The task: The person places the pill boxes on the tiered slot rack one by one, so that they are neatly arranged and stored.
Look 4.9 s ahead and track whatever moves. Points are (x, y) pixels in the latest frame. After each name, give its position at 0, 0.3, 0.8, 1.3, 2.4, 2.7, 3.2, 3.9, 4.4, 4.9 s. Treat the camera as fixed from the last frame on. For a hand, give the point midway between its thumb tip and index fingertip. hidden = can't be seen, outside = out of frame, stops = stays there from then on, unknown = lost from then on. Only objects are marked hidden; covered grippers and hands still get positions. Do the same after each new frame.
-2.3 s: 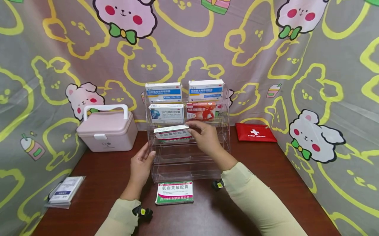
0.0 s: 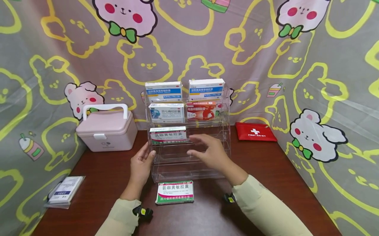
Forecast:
white and green pill box: (175, 192) (175, 192) (175, 192) (176, 192) (177, 193) (179, 195) (180, 196) (184, 191) (185, 186) (201, 146)
right hand: (188, 145) (193, 180) (192, 192) (190, 195) (191, 193) (192, 195) (193, 197) (198, 190) (199, 182) (219, 142)

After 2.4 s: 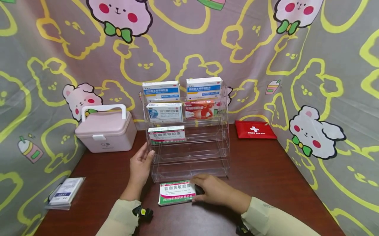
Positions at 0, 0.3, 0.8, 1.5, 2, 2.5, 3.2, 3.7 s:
white and green pill box: (177, 193) (179, 195) (180, 195) (183, 191) (185, 186) (199, 145) (207, 120) (203, 128)
right hand: (191, 192) (192, 194) (192, 196) (197, 189) (199, 181) (217, 141) (223, 115) (217, 121)

